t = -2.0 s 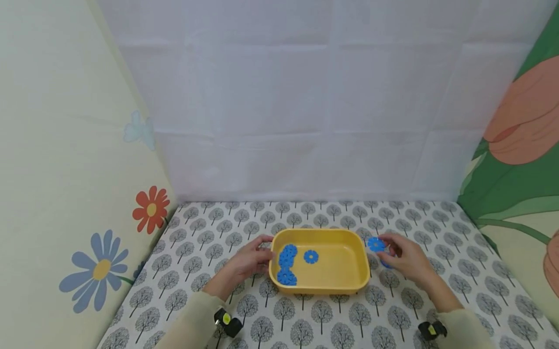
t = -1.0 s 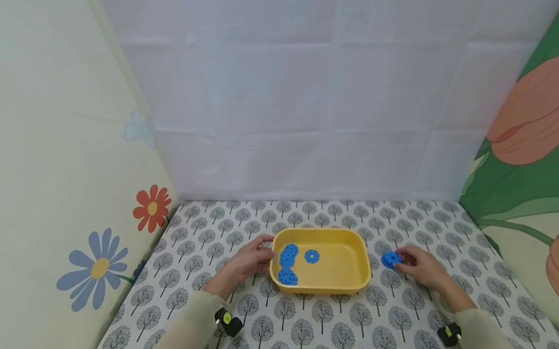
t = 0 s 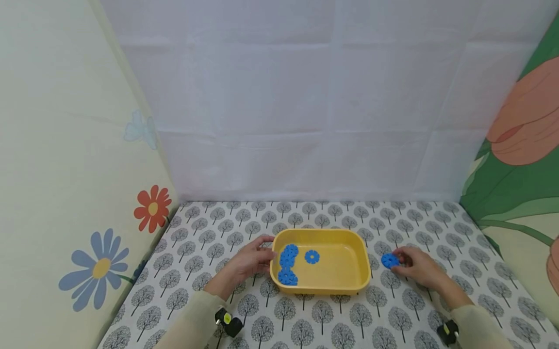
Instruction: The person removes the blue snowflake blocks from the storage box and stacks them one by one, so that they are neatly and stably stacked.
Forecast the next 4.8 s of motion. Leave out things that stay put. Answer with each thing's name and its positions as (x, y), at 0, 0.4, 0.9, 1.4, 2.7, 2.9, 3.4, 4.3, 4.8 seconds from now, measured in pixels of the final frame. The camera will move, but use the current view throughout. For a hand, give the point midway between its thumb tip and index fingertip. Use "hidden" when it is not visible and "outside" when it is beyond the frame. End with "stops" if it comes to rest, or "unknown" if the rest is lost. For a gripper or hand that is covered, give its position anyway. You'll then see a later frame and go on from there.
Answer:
right hand: (371, 260) (359, 246) (326, 238) (303, 242) (293, 255) stops

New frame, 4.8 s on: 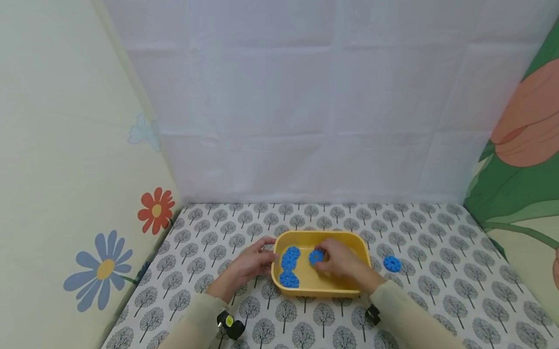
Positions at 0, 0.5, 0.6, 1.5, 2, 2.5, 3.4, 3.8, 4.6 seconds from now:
blue snowflake block: (316, 257) (335, 248) (342, 247) (390, 251) (396, 259) (394, 261) stops
right hand: (297, 258) (315, 248) (321, 246) (368, 248) (375, 257) (374, 261) (357, 243) (321, 243) (285, 256)

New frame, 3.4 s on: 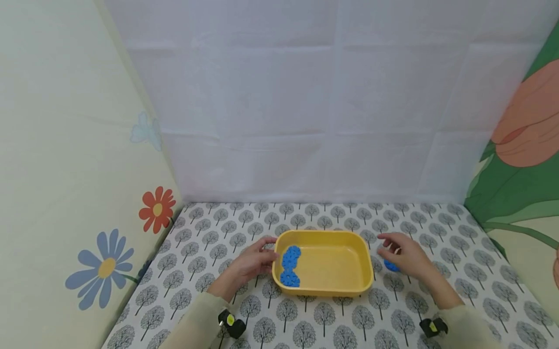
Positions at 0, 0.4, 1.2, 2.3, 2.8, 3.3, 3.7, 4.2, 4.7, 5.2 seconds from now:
right hand: (357, 243) (321, 242) (286, 255) (269, 274) (267, 276) (267, 276) (266, 276) (265, 277) (266, 275) (267, 273)

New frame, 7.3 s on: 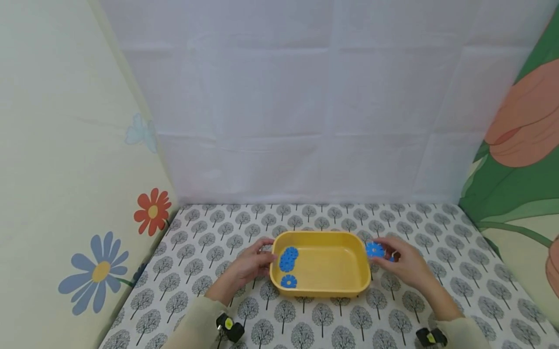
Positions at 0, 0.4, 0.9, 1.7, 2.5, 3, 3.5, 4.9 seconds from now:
blue snowflake block: (376, 250) (389, 254) (395, 261) (392, 261) stops
right hand: (352, 248) (367, 250) (373, 259) (369, 260) (366, 248) (332, 242) (303, 244) (266, 262)

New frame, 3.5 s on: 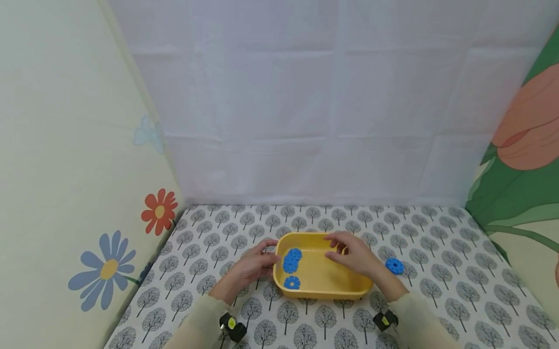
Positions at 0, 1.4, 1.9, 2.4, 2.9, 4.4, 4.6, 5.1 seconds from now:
blue snowflake block: (292, 259) (292, 259) (292, 259) (290, 264) (291, 263) (318, 254) (328, 252) (355, 247)
right hand: (306, 245) (269, 262) (269, 264) (268, 266) (269, 266) (296, 254) (306, 252) (333, 246)

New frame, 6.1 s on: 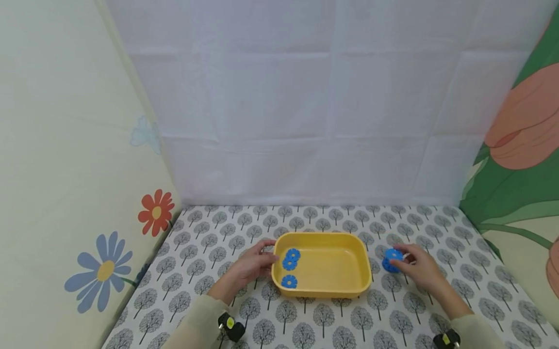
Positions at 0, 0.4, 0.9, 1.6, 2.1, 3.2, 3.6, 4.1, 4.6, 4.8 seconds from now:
right hand: (371, 252) (372, 258) (370, 260) (369, 261) (362, 246) (290, 249) (279, 262) (270, 278) stops

